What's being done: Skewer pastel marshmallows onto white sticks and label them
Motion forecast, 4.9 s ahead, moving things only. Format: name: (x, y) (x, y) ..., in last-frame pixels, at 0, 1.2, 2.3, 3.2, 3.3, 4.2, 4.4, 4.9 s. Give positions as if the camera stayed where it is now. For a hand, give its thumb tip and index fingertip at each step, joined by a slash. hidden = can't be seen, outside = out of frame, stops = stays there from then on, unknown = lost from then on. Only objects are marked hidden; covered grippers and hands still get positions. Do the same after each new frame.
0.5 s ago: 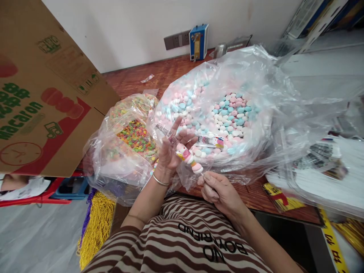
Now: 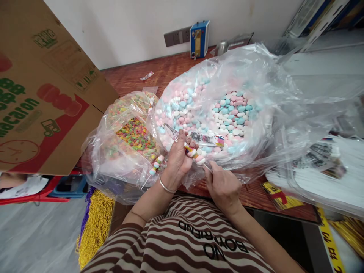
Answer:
marshmallow skewer on white stick: (193, 155) (189, 148) (199, 139) (196, 141) (197, 140) (208, 147) (201, 149) (201, 148)
clear printed wrapper sleeve: (180, 141) (188, 147) (198, 137) (196, 141) (197, 140) (208, 146) (201, 147) (201, 146)
left hand: (182, 126)/(188, 135) (192, 128)/(190, 139) (205, 158)/(204, 166) (209, 153)/(206, 154) (210, 154)/(206, 156) (215, 160)/(215, 156) (210, 163)/(211, 161) (209, 165)/(206, 167)
right hand: (205, 168)/(206, 164) (204, 163)/(199, 166) (210, 164)/(205, 165) (212, 162)/(209, 160) (213, 160)/(212, 157) (213, 162)/(208, 164) (209, 166)/(204, 167) (207, 174)/(202, 179)

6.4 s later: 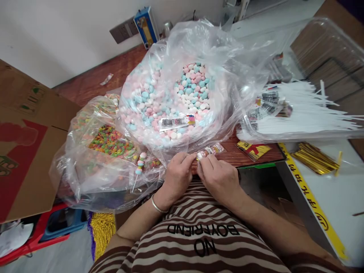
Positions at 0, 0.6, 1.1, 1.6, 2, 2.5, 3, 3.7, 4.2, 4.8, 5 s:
marshmallow skewer on white stick: (207, 152) (195, 139) (202, 140) (196, 135) (201, 164) (172, 154) (126, 165) hidden hidden hidden hidden
clear printed wrapper sleeve: (210, 151) (196, 137) (204, 137) (198, 131) (203, 166) (171, 151) (123, 164) hidden hidden hidden hidden
clear printed wrapper sleeve: hidden hidden hidden hidden hidden hidden hidden (168, 127) (177, 123) (168, 126) (169, 130)
gold twist tie: hidden (191, 154) (193, 153) (189, 149) (186, 158) (179, 173) (142, 171) hidden hidden hidden hidden
left hand: (191, 160)/(199, 155) (194, 153)/(190, 155) (190, 155)/(194, 150) (187, 150)/(192, 146) (188, 152)/(193, 151) (182, 154)/(188, 137) unknown
right hand: (201, 161)/(202, 169) (195, 155)/(197, 159) (193, 154)/(196, 159) (191, 151)/(191, 153) (188, 156)/(192, 158) (185, 167)/(185, 175) (137, 176)/(146, 173) (150, 156)/(149, 157) (188, 119)/(189, 120) (185, 117)/(183, 121) (183, 127)/(182, 125)

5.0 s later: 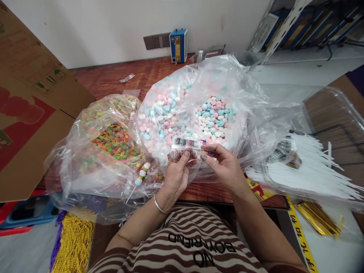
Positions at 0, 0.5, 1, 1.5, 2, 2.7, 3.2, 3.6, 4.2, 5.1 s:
marshmallow skewer on white stick: (142, 174) (142, 174) (142, 174) (142, 174) (142, 174) (142, 174) (145, 174) (145, 177) (148, 177) (171, 175)
clear printed wrapper sleeve: (189, 155) (189, 163) (188, 159) (188, 164) (186, 165) (74, 195) (78, 194) (98, 183) (118, 178) (135, 172)
left hand: (191, 152)/(190, 150) (188, 156)/(183, 158) (179, 149)/(178, 158) (186, 157)/(180, 161) (181, 155)/(179, 164) (58, 186)/(78, 192) (64, 190)/(83, 196) (88, 177)/(101, 183) (111, 164)/(121, 177) (137, 161)/(136, 170)
right hand: (202, 155)/(200, 151) (199, 161)/(205, 175) (216, 169)/(206, 159) (200, 162)/(195, 165) (202, 170)/(195, 171) (143, 198)/(143, 199) (138, 197)/(145, 194) (163, 186)/(162, 188) (172, 194)/(166, 188) (194, 191)/(189, 188)

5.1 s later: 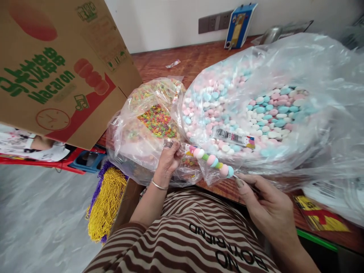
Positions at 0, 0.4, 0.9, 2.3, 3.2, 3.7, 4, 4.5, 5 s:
marshmallow skewer on white stick: (213, 161) (215, 161) (217, 162) (215, 164) (211, 158) (207, 154) stops
clear printed wrapper sleeve: (179, 147) (184, 147) (187, 146) (190, 145) (202, 145) (197, 143) (199, 143) stops
left hand: (180, 139)/(175, 148) (188, 140)/(181, 148) (191, 139)/(183, 147) (198, 138)/(195, 140) (208, 136)/(210, 145) (200, 132)/(201, 131) (199, 128)/(203, 133) (198, 129)/(205, 137) (202, 129)/(204, 135)
right hand: (239, 183)/(232, 179) (239, 182)/(235, 181) (241, 182)/(239, 184) (239, 183)/(237, 184) (222, 178)/(219, 179) (225, 173)/(222, 174) (225, 177)/(221, 178) (222, 175)/(217, 174) (222, 178)/(218, 184)

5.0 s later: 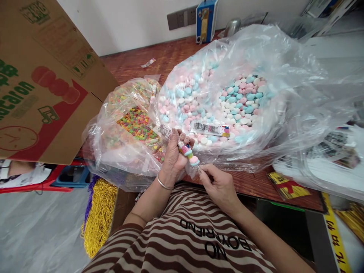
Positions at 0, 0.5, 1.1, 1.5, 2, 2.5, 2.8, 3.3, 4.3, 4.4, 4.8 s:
marshmallow skewer on white stick: (187, 152) (188, 144) (188, 146) (193, 137) (202, 133) (195, 138) (199, 137) (202, 153) (235, 197) (232, 186) (239, 170)
clear printed wrapper sleeve: (177, 140) (185, 142) (185, 141) (191, 133) (200, 130) (193, 134) (196, 134) (200, 150) (236, 198) (232, 186) (243, 171)
left hand: (176, 126)/(179, 132) (183, 128)/(186, 129) (192, 133)/(195, 136) (205, 145)/(212, 146) (204, 145)/(206, 150) (207, 152)/(204, 150) (209, 151)/(205, 152) (211, 166)/(203, 168) (223, 192)/(220, 193) (225, 187)/(222, 189) (218, 172)/(224, 173)
right hand: (200, 171)/(198, 176) (202, 162)/(199, 160) (202, 160)/(200, 167) (205, 156)/(201, 162) (212, 161)/(209, 148) (209, 159)/(204, 161) (208, 154)/(207, 161) (211, 165)/(204, 175) (252, 189)/(245, 189) (241, 188)/(234, 184) (226, 181)/(222, 176)

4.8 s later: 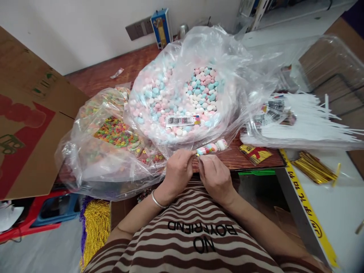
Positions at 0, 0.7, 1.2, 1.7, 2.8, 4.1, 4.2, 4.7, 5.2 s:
marshmallow skewer on white stick: (209, 149) (201, 137) (196, 134) (188, 149) (133, 194) hidden hidden hidden hidden
clear printed wrapper sleeve: (212, 148) (203, 135) (197, 131) (187, 150) (136, 195) hidden hidden hidden hidden
gold twist tie: (197, 154) (195, 151) (191, 148) hidden hidden hidden hidden hidden hidden
left hand: (193, 155)/(199, 155) (194, 150)/(194, 150) (189, 150)/(192, 149) (177, 157)/(188, 157) (105, 179)/(6, 162) (135, 140)/(138, 140) (137, 140)/(139, 142) (131, 140)/(133, 140) (159, 150)/(163, 151)
right hand: (201, 161)/(197, 158) (197, 151)/(197, 156) (194, 149)/(193, 153) (199, 144)/(199, 146) (115, 191)/(111, 188) (156, 163)/(153, 164) (158, 159)/(153, 156) (170, 154)/(172, 157) (171, 160)/(173, 163)

